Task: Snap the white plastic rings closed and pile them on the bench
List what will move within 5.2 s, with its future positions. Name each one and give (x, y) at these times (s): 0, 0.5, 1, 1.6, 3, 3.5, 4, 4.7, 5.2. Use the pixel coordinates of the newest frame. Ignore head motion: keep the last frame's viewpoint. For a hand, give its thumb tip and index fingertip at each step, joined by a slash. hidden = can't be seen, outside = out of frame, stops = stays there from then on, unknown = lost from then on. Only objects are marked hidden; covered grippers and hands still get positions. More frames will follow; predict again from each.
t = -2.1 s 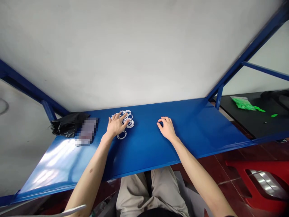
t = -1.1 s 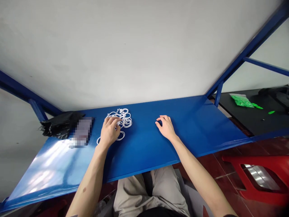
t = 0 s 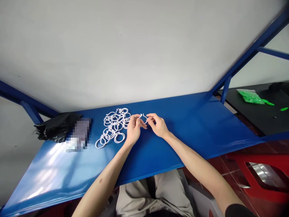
white plastic ring: (143, 119) (146, 121) (146, 120) (145, 121) (160, 115) (169, 113) stops
white plastic ring: hidden hidden hidden hidden hidden (132, 121) (144, 121) (145, 122) (144, 124)
left hand: (141, 117)/(141, 116) (144, 120)/(145, 119) (144, 120)/(145, 119) (144, 121)/(145, 120) (133, 123)/(133, 120) (136, 120)/(134, 119) (149, 128)/(148, 128) (143, 122)/(145, 121) (142, 124)/(145, 125)
right hand: (148, 119)/(146, 116) (149, 119)/(148, 119) (148, 120)/(147, 118) (147, 120)/(147, 121) (161, 111)/(160, 111) (171, 107)/(170, 109) (147, 120)/(147, 122) (147, 122)/(147, 123) (146, 125)/(146, 127)

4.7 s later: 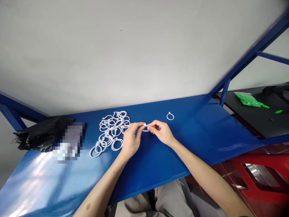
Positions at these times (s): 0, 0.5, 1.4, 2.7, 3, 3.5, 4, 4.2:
white plastic ring: (146, 128) (145, 129) (173, 114) stops
white plastic ring: hidden hidden hidden (145, 128) (145, 129) (151, 122) (173, 114) (173, 115)
left hand: (143, 127)/(145, 125) (142, 129)/(145, 130) (123, 121)/(122, 122) (142, 125)/(142, 123) (143, 127)/(144, 127) (137, 125)/(138, 121) (129, 124)/(129, 125) (134, 124)/(134, 124)
right hand: (148, 127)/(147, 128) (146, 130)/(146, 132) (173, 112)/(173, 113) (147, 126)/(145, 127) (146, 128)/(146, 131) (153, 121)/(151, 121) (173, 112)/(173, 111) (170, 111)/(170, 110)

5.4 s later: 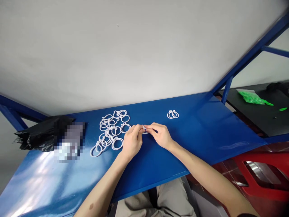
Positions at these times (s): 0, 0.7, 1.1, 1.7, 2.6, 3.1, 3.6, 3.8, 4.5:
white plastic ring: (145, 130) (176, 112) (177, 114) stops
white plastic ring: hidden hidden (132, 125) (144, 125) (146, 129) (169, 114) (166, 115) stops
white plastic ring: hidden hidden hidden (129, 126) (129, 126) (132, 125) (141, 124) (144, 126) (146, 131)
left hand: (141, 129)/(143, 130) (132, 128)/(132, 127) (132, 125)/(132, 122) (147, 132)/(147, 128) (144, 129)/(145, 125) (135, 129)/(133, 129) (143, 129)/(143, 130) (148, 132)/(147, 133) (143, 131)/(145, 129)
right hand: (147, 129)/(142, 128) (179, 110)/(178, 108) (181, 110)/(179, 110) (148, 124)/(147, 126) (148, 128)/(143, 126) (171, 112)/(170, 112) (157, 118)/(155, 119) (146, 126)/(145, 127) (147, 131)/(142, 131)

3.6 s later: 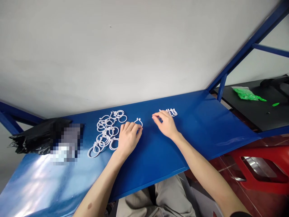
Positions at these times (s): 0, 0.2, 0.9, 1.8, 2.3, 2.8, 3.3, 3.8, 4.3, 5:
white plastic ring: (138, 123) (141, 125) (143, 130) (170, 111) (169, 112) (169, 112) hidden hidden hidden hidden
white plastic ring: hidden hidden hidden (131, 123) (143, 122) (143, 127) (156, 115) (162, 114) stops
white plastic ring: hidden hidden hidden hidden hidden hidden hidden (121, 118) (143, 122) (142, 127)
left hand: (141, 128)/(140, 129) (145, 131)/(145, 132) (140, 130)/(143, 128) (132, 125)/(133, 124) (144, 130)/(147, 128) (140, 128)/(142, 126) (129, 122)/(125, 114) (125, 121)/(125, 121) (143, 129)/(146, 128) (139, 127)/(141, 124)
right hand: (154, 116)/(152, 117) (144, 125)/(143, 126) (144, 129)/(140, 130) (169, 108)/(167, 107) (146, 123)/(144, 120) (145, 126)/(143, 126) (159, 112)/(156, 111) (164, 111)/(163, 112) (146, 123)/(144, 123) (144, 127)/(142, 125)

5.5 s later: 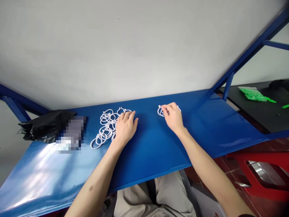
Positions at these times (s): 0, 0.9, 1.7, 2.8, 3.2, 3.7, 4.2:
white plastic ring: (128, 113) (146, 118) (145, 123) (170, 114) (170, 116) (171, 120) (171, 120)
white plastic ring: (121, 111) (121, 111) (121, 111) (124, 114) (136, 113) (145, 120) (146, 124)
left hand: (137, 119)/(137, 113) (147, 124)/(149, 125) (142, 123)/(145, 118) (126, 118)/(126, 117) (139, 118)/(139, 118) (143, 120)/(141, 115) (143, 123)/(145, 120)
right hand: (163, 108)/(160, 107) (148, 119)/(146, 118) (148, 123)/(143, 119) (171, 111)/(168, 109) (158, 112)/(157, 113) (149, 120)/(147, 119) (149, 123)/(143, 122)

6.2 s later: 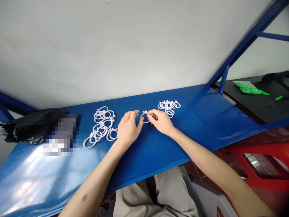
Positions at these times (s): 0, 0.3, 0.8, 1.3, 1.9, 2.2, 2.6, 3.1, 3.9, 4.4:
white plastic ring: (145, 117) (144, 120) (144, 123) (158, 107) (177, 108) (178, 110) stops
white plastic ring: hidden hidden hidden hidden hidden hidden (144, 117) (144, 121) (144, 121) (144, 124)
left hand: (142, 117)/(140, 113) (141, 119)/(142, 119) (139, 123)/(140, 126) (135, 121)/(128, 118) (125, 125)/(132, 117) (132, 119)/(134, 118) (146, 122)/(144, 118) (140, 121)/(141, 117) (140, 121)/(141, 116) (141, 123)/(142, 114)
right hand: (147, 115)/(146, 116) (147, 118)/(142, 117) (146, 122)/(142, 123) (161, 106)/(157, 104) (177, 104)/(177, 104) (150, 113)/(148, 117) (145, 115)/(144, 117) (147, 119)/(142, 118) (147, 119)/(142, 119) (144, 121)/(142, 124)

